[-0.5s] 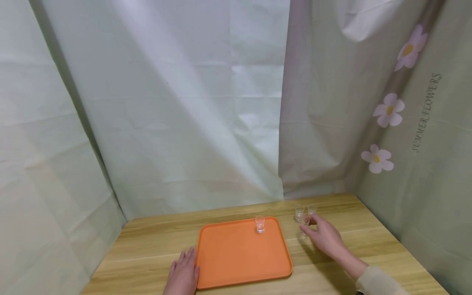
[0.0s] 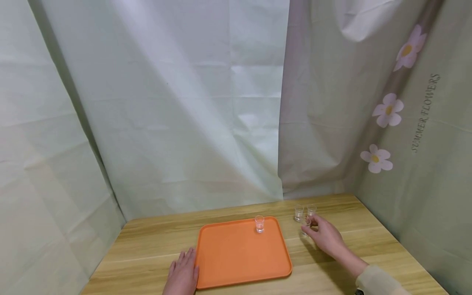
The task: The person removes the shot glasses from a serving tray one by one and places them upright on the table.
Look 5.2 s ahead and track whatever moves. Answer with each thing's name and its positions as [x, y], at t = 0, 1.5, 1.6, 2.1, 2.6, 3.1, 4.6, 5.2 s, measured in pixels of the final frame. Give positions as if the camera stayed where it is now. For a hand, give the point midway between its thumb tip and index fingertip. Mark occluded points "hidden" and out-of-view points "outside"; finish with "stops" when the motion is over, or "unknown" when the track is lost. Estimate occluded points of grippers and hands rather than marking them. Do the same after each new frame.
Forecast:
right hand: [297, 227] [294, 216] [293, 215] [284, 212] [272, 211] [259, 213] [249, 221] [249, 222]

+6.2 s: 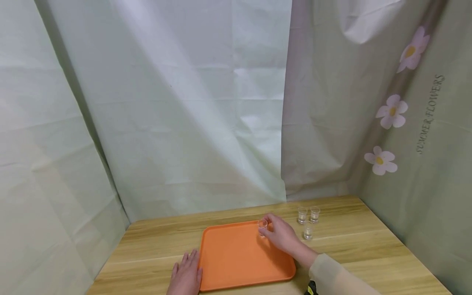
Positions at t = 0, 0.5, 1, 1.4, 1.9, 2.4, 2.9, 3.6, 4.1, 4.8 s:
clear shot glass: [263, 229] [265, 228] [277, 225] [290, 220] [307, 217] [320, 215] [326, 220] [325, 228] stops
right hand: [253, 228] [255, 226] [267, 221] [281, 217] [297, 213] [310, 212] [317, 218] [314, 224] [316, 224] [316, 219]

